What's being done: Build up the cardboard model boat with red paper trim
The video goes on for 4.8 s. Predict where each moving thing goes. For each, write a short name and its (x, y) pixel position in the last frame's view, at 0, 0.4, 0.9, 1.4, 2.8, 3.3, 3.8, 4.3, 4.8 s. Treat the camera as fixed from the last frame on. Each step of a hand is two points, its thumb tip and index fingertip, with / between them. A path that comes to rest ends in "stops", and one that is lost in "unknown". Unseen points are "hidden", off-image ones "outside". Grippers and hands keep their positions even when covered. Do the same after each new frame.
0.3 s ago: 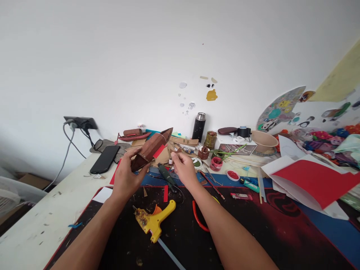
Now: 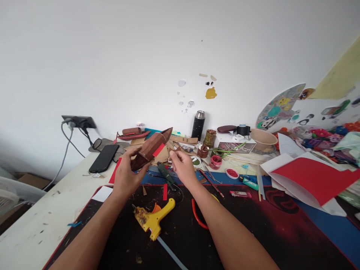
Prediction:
brown cardboard model boat: (151, 149) (155, 150) (158, 152) (159, 154) (158, 154) (158, 154) (151, 151) (142, 147) (152, 156)
red paper strip: hidden (164, 154) (166, 157) (167, 158) (167, 158) (167, 158) (170, 156) (178, 149) (174, 152)
left hand: (148, 161)/(140, 149) (152, 164)/(145, 150) (153, 164)/(149, 151) (153, 165)/(150, 152) (153, 164)/(149, 151) (152, 164)/(148, 151) (148, 162)/(142, 149) (141, 156)/(130, 147) (148, 165)/(142, 154)

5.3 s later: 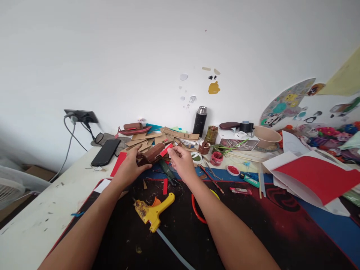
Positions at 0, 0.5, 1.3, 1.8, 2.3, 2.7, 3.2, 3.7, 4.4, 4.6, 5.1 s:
red paper strip: (166, 150) (162, 152) (146, 147) (133, 147) (137, 164) (137, 164) hidden hidden hidden hidden hidden
red paper strip: (165, 186) (165, 186) (165, 186) (165, 186) (165, 186) (166, 187) (164, 166) (155, 161) stops
left hand: (151, 163)/(143, 146) (152, 155)/(149, 155) (147, 152)/(142, 156) (126, 150)/(126, 155) (159, 181)/(160, 178) (161, 185)/(161, 183) (164, 165)/(156, 165) (158, 156)/(151, 159) (159, 158)/(152, 166) stops
right hand: (166, 147)/(169, 154) (163, 149)/(166, 156) (161, 152)/(162, 157) (165, 148)/(166, 155) (167, 148)/(166, 153) (166, 150)/(165, 156) (164, 151)/(164, 157) (156, 158)/(157, 163) (154, 164)/(156, 170) (154, 163)/(155, 169) (156, 160)/(158, 165)

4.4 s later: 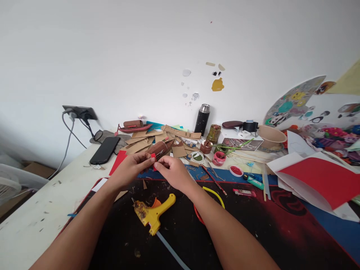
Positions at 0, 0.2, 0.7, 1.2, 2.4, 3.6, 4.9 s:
red paper strip: (154, 162) (153, 162) (156, 161) (154, 158) (144, 155) (146, 158) (149, 156)
scissors with orange and yellow handles: (202, 200) (202, 200) (202, 200) (202, 200) hidden (204, 192) (165, 165)
left hand: (160, 157)/(153, 166) (159, 157)/(151, 166) (159, 157)/(152, 167) (159, 156)/(152, 163) (151, 153)/(144, 159) (154, 155)/(148, 162) (152, 153)/(157, 156)
right hand: (154, 163)/(157, 170) (154, 162)/(156, 168) (156, 159)/(159, 165) (158, 156)/(161, 162) (173, 204)/(174, 194) (203, 191)/(205, 187) (160, 162)/(160, 169)

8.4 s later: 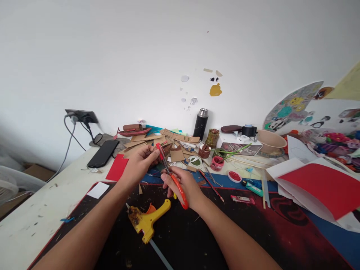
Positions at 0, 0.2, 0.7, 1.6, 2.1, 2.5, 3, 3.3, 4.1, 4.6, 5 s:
right hand: (157, 176)/(161, 178) (158, 176)/(162, 178) (157, 176)/(164, 180) (157, 177)/(164, 180) (157, 176)/(164, 180) (157, 176)/(164, 181) (158, 174)/(165, 181) (158, 174)/(165, 181) (160, 174)/(170, 182) (161, 175)/(173, 182) (167, 175)/(173, 182)

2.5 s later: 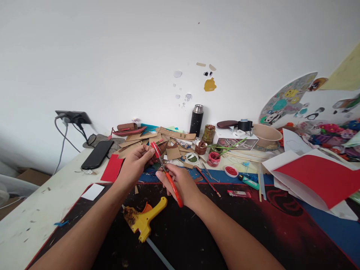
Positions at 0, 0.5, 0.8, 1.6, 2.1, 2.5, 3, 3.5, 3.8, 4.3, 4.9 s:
left hand: (159, 149)/(152, 156) (159, 148)/(152, 157) (159, 149)/(152, 157) (159, 149)/(153, 156) (160, 149)/(153, 155) (160, 149)/(154, 156) (153, 144)/(147, 151) (153, 144)/(147, 150) (152, 144)/(147, 151) (153, 144)/(147, 150) (156, 146)/(149, 153)
right hand: (152, 175)/(160, 179) (153, 173)/(161, 179) (153, 173)/(160, 179) (155, 173)/(165, 180) (156, 173)/(169, 180) (162, 173)/(169, 180) (157, 177)/(162, 180) (148, 179)/(156, 181) (146, 187)/(156, 180) (145, 195)/(155, 180) (147, 186)/(154, 179)

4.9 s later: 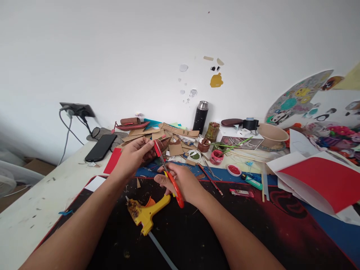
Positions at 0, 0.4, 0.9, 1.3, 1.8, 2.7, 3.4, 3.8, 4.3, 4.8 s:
red paper strip: (157, 149) (160, 151) (162, 152) (162, 152) (162, 152) (163, 153) (153, 151) (155, 155) (160, 162) (162, 165)
scissors with orange and yellow handles: (168, 174) (170, 172) (171, 170) (172, 169) (172, 169) (172, 169) (184, 170) (198, 183) (196, 190) (196, 190)
left hand: (160, 141)/(152, 148) (162, 144)/(155, 152) (165, 147)/(157, 154) (166, 147)/(159, 155) (166, 148)/(159, 154) (167, 148)/(160, 154) (154, 140)/(148, 147) (157, 144)/(151, 150) (165, 153)/(159, 157) (167, 155)/(161, 161)
right hand: (149, 181)/(157, 175) (152, 170)/(159, 176) (153, 168)/(164, 178) (155, 167)/(166, 179) (155, 167)/(167, 180) (156, 167)/(168, 179) (171, 168)/(182, 174) (194, 182)/(198, 177) (168, 166)/(171, 172) (158, 161)/(165, 166)

